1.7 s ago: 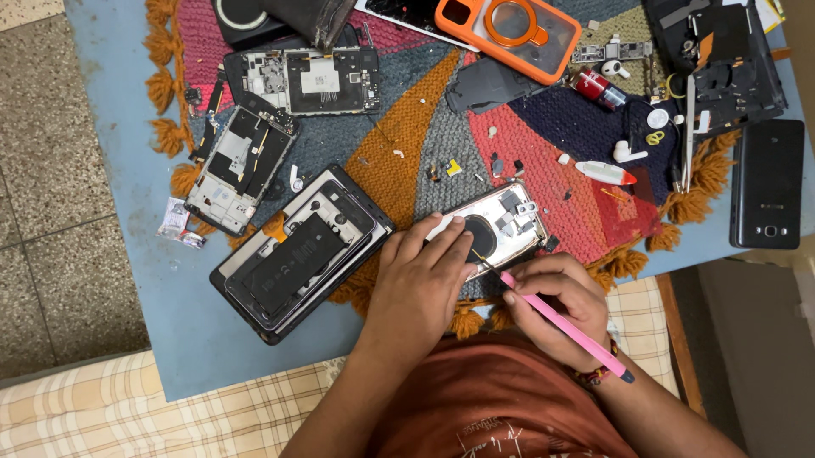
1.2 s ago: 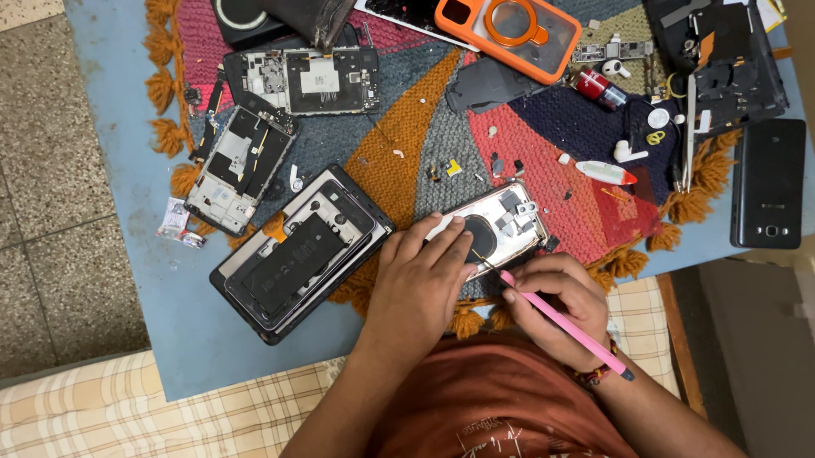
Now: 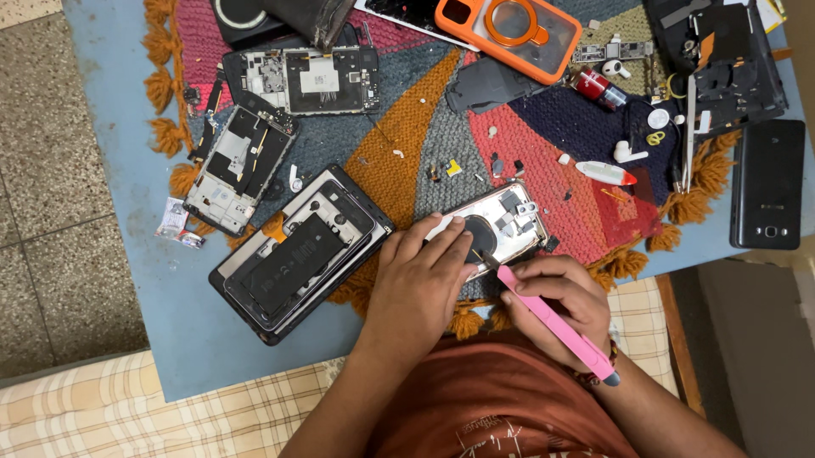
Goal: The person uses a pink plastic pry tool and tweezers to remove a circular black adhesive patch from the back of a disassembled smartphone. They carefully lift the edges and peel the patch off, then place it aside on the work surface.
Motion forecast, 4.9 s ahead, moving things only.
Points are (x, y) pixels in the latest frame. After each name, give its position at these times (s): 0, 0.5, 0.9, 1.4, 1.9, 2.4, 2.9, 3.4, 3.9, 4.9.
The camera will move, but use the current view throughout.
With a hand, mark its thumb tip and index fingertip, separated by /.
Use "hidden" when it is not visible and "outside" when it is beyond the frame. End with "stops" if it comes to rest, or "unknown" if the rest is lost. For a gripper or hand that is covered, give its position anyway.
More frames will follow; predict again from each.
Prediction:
pink utility knife: (553, 319) (548, 319) (551, 320) (544, 322) (538, 326) (533, 327) (533, 325) stops
right hand: (506, 300)/(521, 288) (509, 301)/(514, 300) (512, 296)/(522, 296) (509, 301)/(514, 300) (504, 304)/(507, 303) (506, 315)/(504, 306) (505, 310)/(505, 304) (507, 310)/(507, 301) stops

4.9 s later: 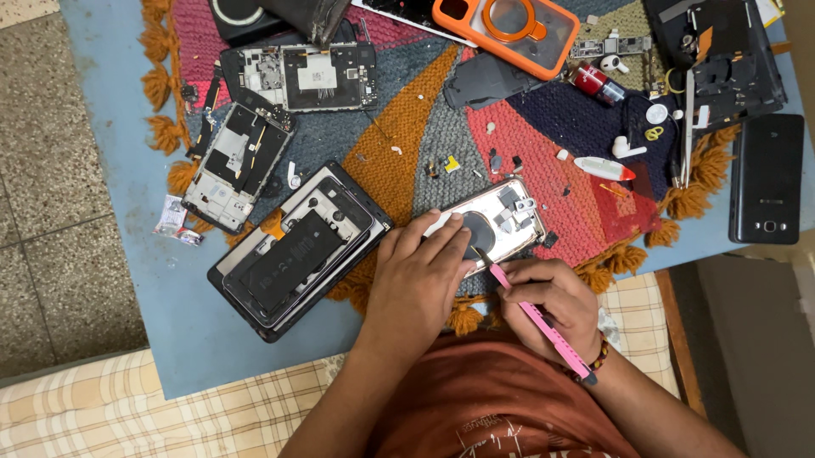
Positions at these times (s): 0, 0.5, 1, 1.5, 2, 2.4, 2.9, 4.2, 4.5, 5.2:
pink utility knife: (537, 318) (535, 319) (540, 318) (555, 309) (558, 303) (560, 302) (557, 305) stops
right hand: (502, 295)/(508, 293) (501, 297)/(506, 298) (504, 298)/(508, 296) (513, 288)/(524, 278) (514, 289)/(528, 282) (519, 287)/(529, 288) (517, 291)/(522, 294) (514, 289)/(521, 286) stops

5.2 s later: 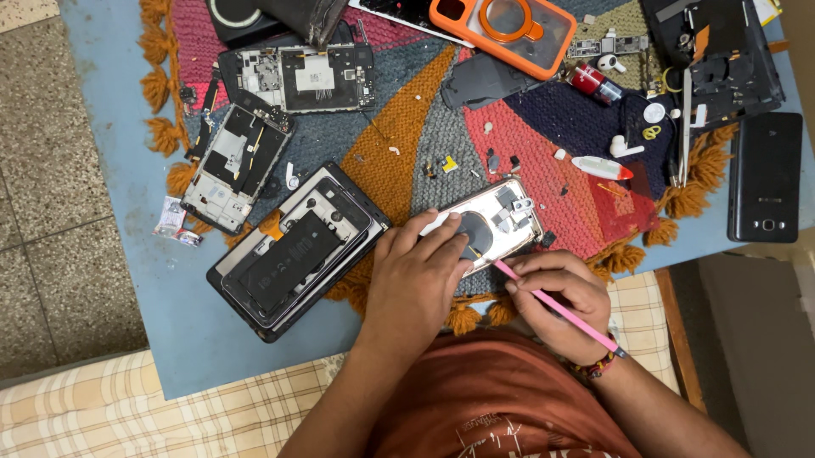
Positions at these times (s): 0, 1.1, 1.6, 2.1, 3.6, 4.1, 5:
pink utility knife: (553, 304) (549, 306) (549, 307) (549, 307) (532, 316) (533, 316) (541, 319)
right hand: (514, 289)/(520, 285) (513, 288)/(518, 287) (511, 288)/(517, 288) (510, 288)/(517, 289) (500, 296)/(504, 298) (500, 296)/(504, 297) (508, 301)/(512, 300)

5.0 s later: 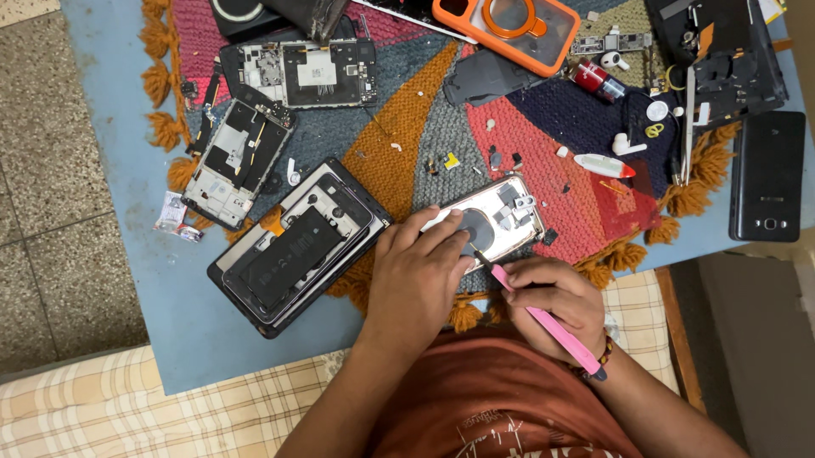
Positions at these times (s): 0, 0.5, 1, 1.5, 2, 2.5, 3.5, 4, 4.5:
pink utility knife: (542, 317) (542, 316) (539, 316) (562, 297) stops
right hand: (509, 298)/(513, 298) (508, 298)/(512, 298) (506, 295)/(512, 298) (516, 283)/(531, 276) (519, 279)/(537, 272) stops

